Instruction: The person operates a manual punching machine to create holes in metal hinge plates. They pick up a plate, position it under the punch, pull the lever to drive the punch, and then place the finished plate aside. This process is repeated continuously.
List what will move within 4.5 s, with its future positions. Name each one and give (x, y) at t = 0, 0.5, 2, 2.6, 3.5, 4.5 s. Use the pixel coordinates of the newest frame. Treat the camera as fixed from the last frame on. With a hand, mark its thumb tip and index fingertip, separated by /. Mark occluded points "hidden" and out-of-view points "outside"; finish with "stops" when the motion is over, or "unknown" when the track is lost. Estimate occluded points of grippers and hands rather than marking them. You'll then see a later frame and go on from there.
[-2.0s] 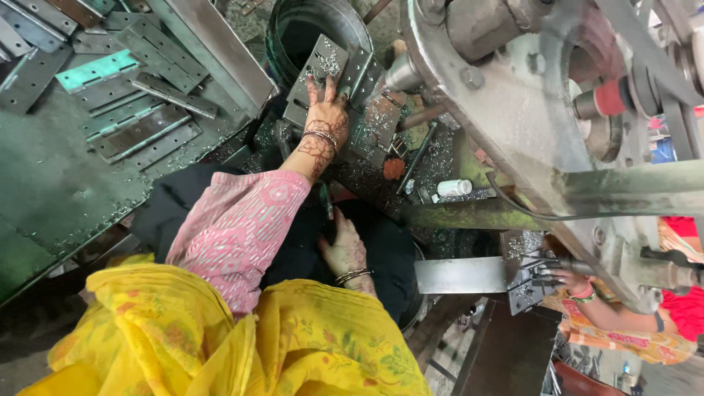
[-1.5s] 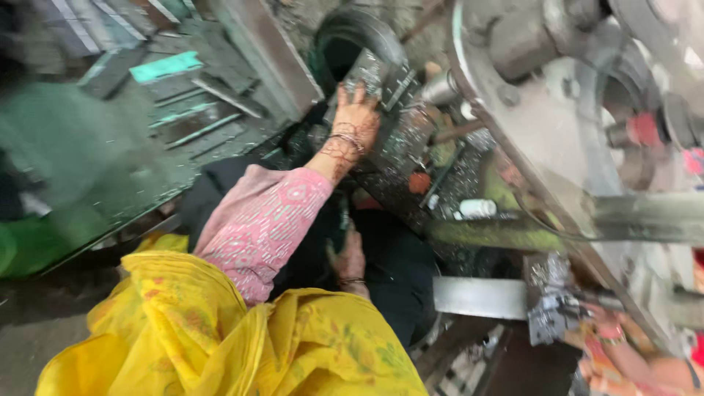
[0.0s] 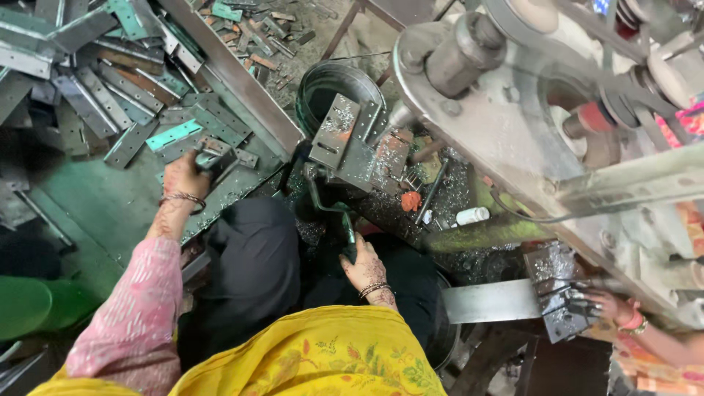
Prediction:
machine feed lever: (347, 222) (348, 222) (339, 237) (343, 230) (342, 233) (334, 242)
brownish steel hinge plate: (218, 163) (370, 122) (359, 136) (356, 133) (366, 122) (366, 122)
left hand: (208, 170)/(201, 152) (337, 161)/(341, 140) (353, 172)/(350, 162) (357, 170)/(355, 164) (355, 159)/(357, 142) (353, 156)/(356, 143)
right hand: (341, 258)/(358, 231) (340, 257)/(357, 229) (326, 269)/(346, 244) (340, 269)/(354, 239) (332, 269)/(350, 242) (321, 274)/(342, 248)

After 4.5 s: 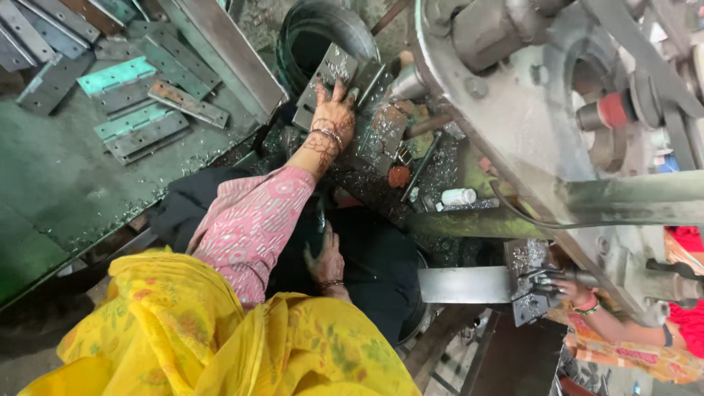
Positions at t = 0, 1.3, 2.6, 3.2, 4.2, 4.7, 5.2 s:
machine feed lever: (320, 213) (336, 202) (331, 208) (327, 213) (335, 202) (326, 211) (323, 217)
brownish steel hinge plate: (371, 86) (375, 150) (359, 118) (359, 118) (356, 107) (362, 105) (366, 97)
left hand: (347, 120)/(351, 105) (356, 137)/(359, 130) (342, 150)/(343, 138) (341, 157)/(339, 143) (350, 147)/(344, 137) (349, 145)/(346, 134) (352, 130)/(348, 123)
right hand: (305, 247)/(328, 220) (380, 184)/(389, 176) (317, 243)/(338, 217) (306, 244)/(330, 218) (326, 239)/(344, 209) (311, 243)/(333, 216) (309, 248)/(331, 223)

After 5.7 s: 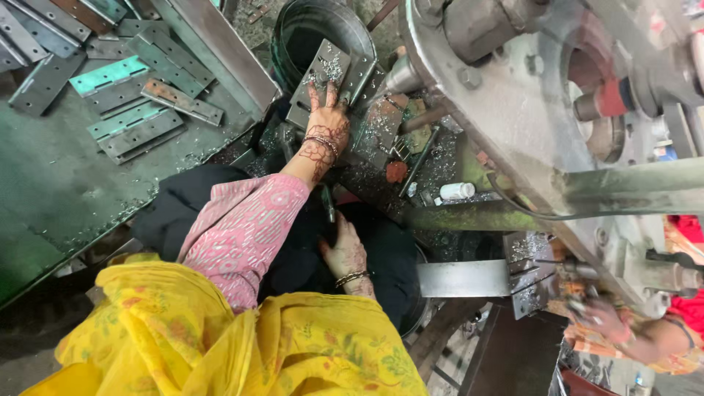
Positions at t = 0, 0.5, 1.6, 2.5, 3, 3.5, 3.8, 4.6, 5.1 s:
greenish steel hinge plate: (132, 130) (132, 130) (133, 118) (364, 81) (353, 76) (350, 74) (356, 67) (343, 92) (355, 85)
left hand: (343, 127)/(341, 112) (350, 116)/(350, 102) (126, 118)/(130, 105) (339, 138)/(336, 128) (334, 143)/(335, 131) (334, 142)/(332, 127) (343, 130)/(339, 116) (339, 133)/(334, 118) (346, 118)/(346, 107)
right hand: (321, 240)/(339, 210) (316, 238)/(336, 212) (322, 230)/(338, 201) (324, 231)/(342, 202) (318, 236)/(337, 207) (320, 233)/(337, 205) (309, 232)/(331, 207) (300, 239)/(322, 212) (309, 239)/(330, 211)

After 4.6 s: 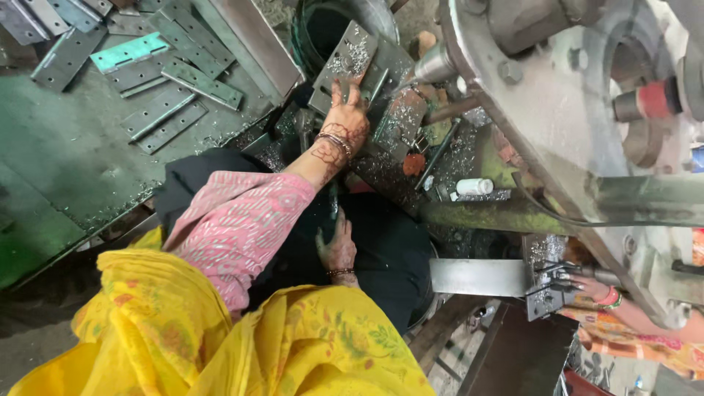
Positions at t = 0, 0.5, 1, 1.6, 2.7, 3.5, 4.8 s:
machine feed lever: (333, 202) (338, 202) (340, 199) (333, 205) (341, 192) (350, 191) (337, 199)
greenish steel hinge plate: (376, 88) (388, 80) (384, 79) (394, 68) (365, 99) (388, 150) (372, 104)
left hand: (361, 130)/(357, 114) (369, 115)/(370, 103) (358, 127)/(361, 109) (367, 103)/(374, 83) (353, 157)/(344, 135) (367, 134)/(373, 121) (353, 143)/(356, 122)
right hand: (313, 234)/(337, 208) (323, 235)/(346, 207) (328, 235)/(350, 206) (316, 237)/(340, 212) (333, 230)/(354, 199) (385, 181)/(403, 165) (321, 231)/(345, 203)

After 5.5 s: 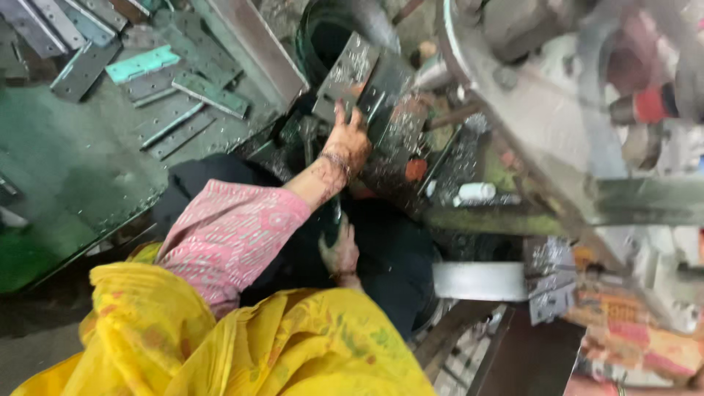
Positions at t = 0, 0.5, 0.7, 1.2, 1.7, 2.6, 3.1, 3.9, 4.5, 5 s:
machine feed lever: (337, 213) (342, 197) (336, 199) (339, 199) (342, 196) (340, 199) (336, 204) (342, 193) stops
greenish steel hinge plate: (374, 111) (373, 93) (373, 88) (373, 92) (376, 88) (382, 78) (378, 74) hidden hidden hidden
grey steel hinge plate: (175, 126) (175, 126) (175, 126) (175, 126) (175, 126) (175, 126) (175, 126) (176, 130) (387, 79) (380, 82)
left hand: (357, 152)/(352, 138) (359, 131)/(358, 120) (357, 133)/(355, 123) (360, 133)/(354, 124) (361, 127)/(357, 121) (361, 123)/(362, 108) (348, 105)/(347, 99) (178, 144)/(157, 107) (338, 99)/(343, 64) (354, 173)/(351, 141)
right hand: (315, 235)/(337, 210) (331, 233)/(351, 204) (319, 233)/(341, 208) (327, 233)/(350, 206) (334, 234)/(353, 205) (332, 237)/(350, 209) (325, 236)/(345, 211) (334, 230)/(352, 202) stops

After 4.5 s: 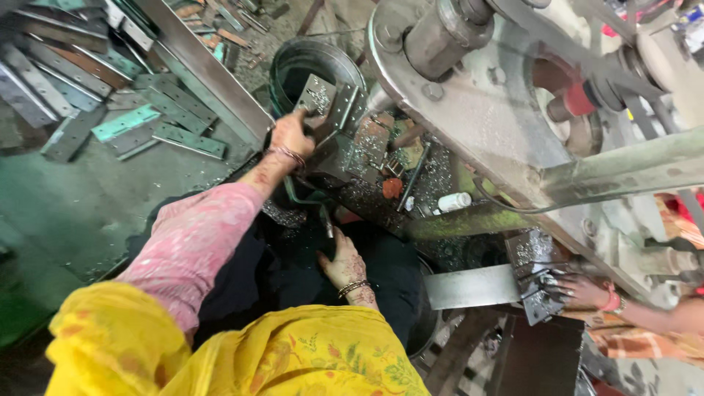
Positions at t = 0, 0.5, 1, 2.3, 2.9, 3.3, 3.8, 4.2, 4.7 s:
machine feed lever: (326, 218) (322, 220) (319, 230) (324, 222) (321, 230) (313, 242) (323, 225) (316, 239) (324, 225)
grey steel hinge plate: (342, 111) (337, 114) (340, 109) (340, 105) (334, 123) (341, 119) (343, 114) (344, 110) (332, 146)
left hand: (307, 134)/(307, 103) (329, 199)/(324, 170) (328, 172)/(331, 163) (330, 162)/(330, 148) (331, 159)/(328, 147) (335, 150)/(335, 140) (333, 150)/(334, 133) (332, 145)/(333, 130) (319, 186)/(318, 177)
right hand: (318, 255)/(334, 225) (315, 257)/(332, 226) (308, 267)/(327, 235) (322, 260)/(337, 229) (312, 264)/(330, 234) (301, 269)/(320, 242) (319, 264)/(334, 233) (299, 270)/(318, 243) (318, 261)/(333, 231)

